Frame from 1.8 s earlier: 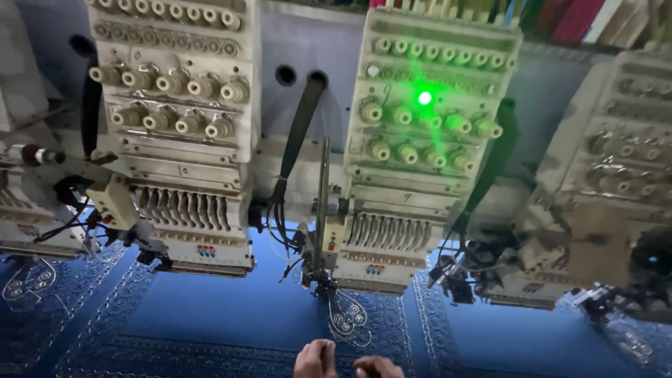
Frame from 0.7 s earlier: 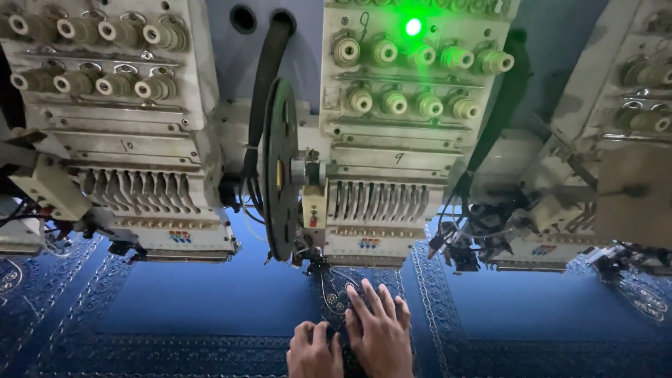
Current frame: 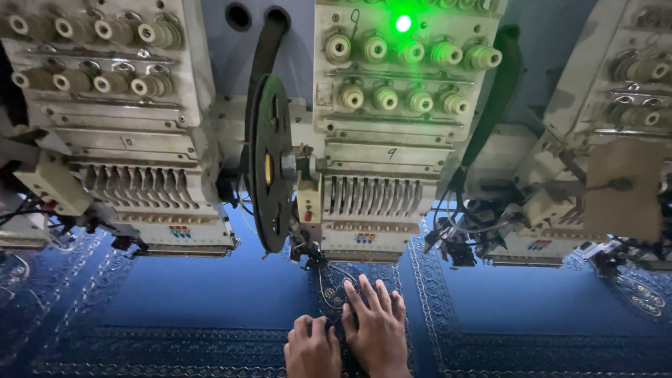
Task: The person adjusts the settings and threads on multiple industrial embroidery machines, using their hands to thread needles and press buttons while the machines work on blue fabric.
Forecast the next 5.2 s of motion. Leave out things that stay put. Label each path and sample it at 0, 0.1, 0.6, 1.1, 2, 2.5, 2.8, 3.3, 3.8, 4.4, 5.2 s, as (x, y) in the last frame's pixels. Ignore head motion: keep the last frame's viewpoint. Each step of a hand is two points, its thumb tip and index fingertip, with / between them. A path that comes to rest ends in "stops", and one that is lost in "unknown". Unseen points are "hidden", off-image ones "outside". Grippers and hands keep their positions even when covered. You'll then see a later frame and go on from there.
left hand: (333, 332)/(325, 322) (332, 331)/(324, 321) (331, 336)/(324, 324) (321, 320)/(324, 323) (325, 330)/(322, 334) (330, 352)/(323, 343) (319, 345)/(321, 346) (314, 356)/(319, 348) (316, 354)/(313, 343) (317, 356)/(307, 336) (321, 349)/(302, 318)
right hand: (346, 308)/(346, 282) (346, 309)/(346, 283) (346, 308)/(345, 283) (346, 309)/(346, 288) (349, 323)/(345, 297) (343, 336)/(346, 307) (341, 343)/(347, 312) (336, 354)/(343, 321) (336, 360)/(343, 327) (345, 345)/(360, 304) (398, 342)/(421, 305)

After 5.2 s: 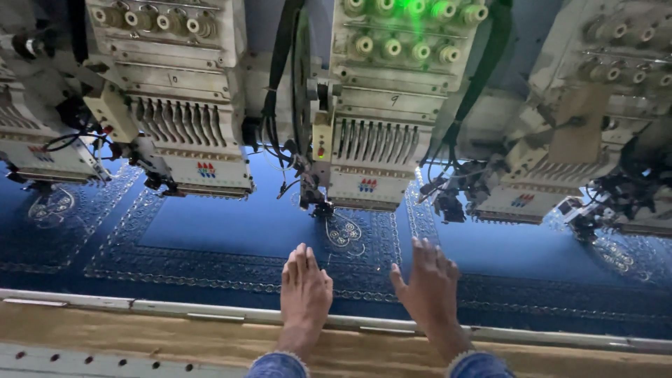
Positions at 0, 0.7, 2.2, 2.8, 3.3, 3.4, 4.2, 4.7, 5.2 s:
left hand: (327, 275)/(312, 247) (333, 278)/(316, 252) (354, 251)/(339, 244) (349, 254)/(345, 266) (343, 286)/(341, 297) (313, 263)/(320, 285) (334, 273)/(337, 275) (352, 278)/(348, 288) (342, 251)/(351, 269)
right hand: (394, 267)/(416, 238) (381, 278)/(395, 255) (380, 282)/(395, 259) (379, 282)/(393, 259) (350, 280)/(347, 281) (352, 283)/(351, 281) (360, 276)/(358, 275) (356, 274)/(348, 250) (345, 275)/(341, 263)

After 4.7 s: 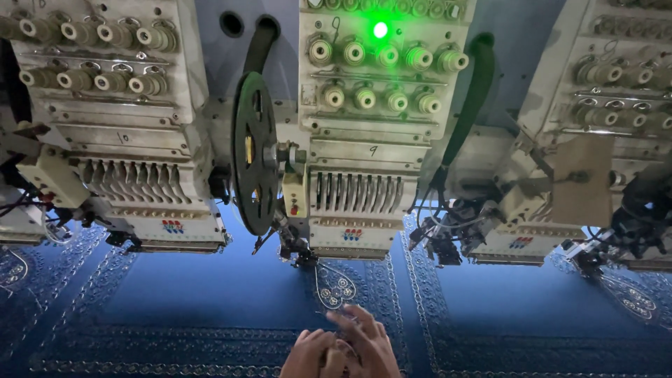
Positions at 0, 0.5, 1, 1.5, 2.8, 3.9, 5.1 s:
left hand: (335, 345)/(330, 358) (317, 328)/(328, 351) (313, 321)/(323, 344) (315, 339)/(315, 342) (309, 338)/(298, 339) (312, 338)/(301, 336) unknown
right hand: (338, 342)/(329, 313) (325, 345)/(321, 330) (333, 354)/(331, 350) (344, 340)/(357, 314) (337, 311)/(357, 287) (352, 338)/(358, 316) unknown

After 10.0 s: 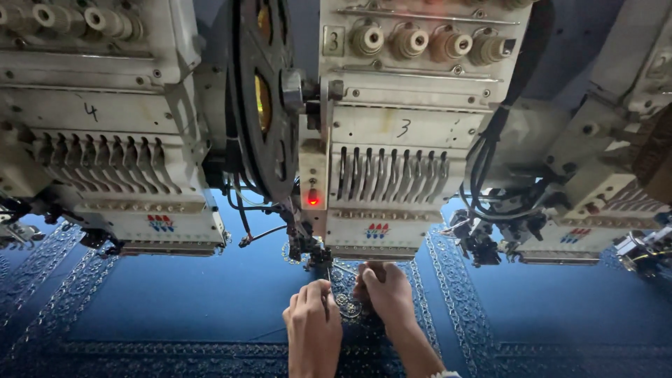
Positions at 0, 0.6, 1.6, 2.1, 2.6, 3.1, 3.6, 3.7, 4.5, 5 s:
thin embroidery thread: hidden (341, 269) (359, 285) (373, 268) (372, 266) (370, 267) (370, 274) (369, 274) (365, 273) (363, 268)
left hand: (329, 294)/(333, 286) (343, 287)/(344, 278) (374, 307)/(365, 310) (368, 266)/(372, 276) (362, 268)/(362, 278) (362, 262)/(372, 297) (361, 283)/(369, 277) (361, 281)/(368, 276) (354, 270)/(360, 284) (354, 266)/(367, 299)
right hand: (367, 272)/(358, 270) (374, 271)/(373, 268) (362, 326)/(355, 285) (380, 279)/(375, 286) (381, 269)/(380, 270) (379, 273)/(374, 274) (378, 275)/(375, 272) (377, 278)/(372, 264) (373, 275)/(369, 279) (376, 275)/(371, 273)

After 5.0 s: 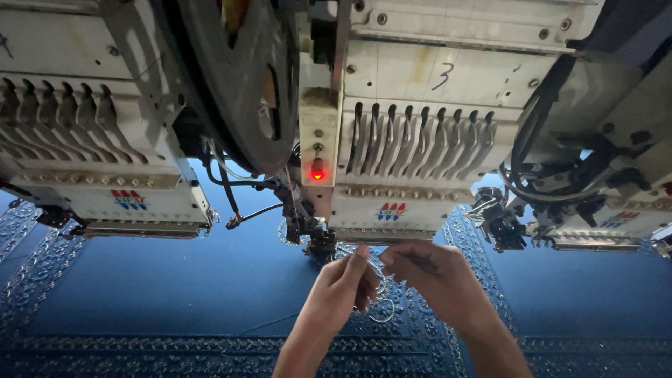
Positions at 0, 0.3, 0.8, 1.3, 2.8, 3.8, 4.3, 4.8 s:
thin embroidery thread: (374, 252) (377, 257) (335, 245) (305, 241) (364, 263) (380, 236) (376, 237) (371, 240)
left hand: (363, 250)/(378, 287) (366, 256)/(375, 262) (334, 247)/(341, 267) (298, 239)/(300, 253) (370, 279)/(368, 278) (370, 245)/(360, 263) (374, 237)/(357, 268) (371, 241)/(359, 265)
right hand: (390, 260)/(382, 257) (389, 263)/(382, 259) (385, 262)/(379, 261) (398, 260)/(390, 259) (375, 288)/(364, 263) (392, 233)/(393, 222) (384, 235)/(385, 225) (378, 240)/(381, 229)

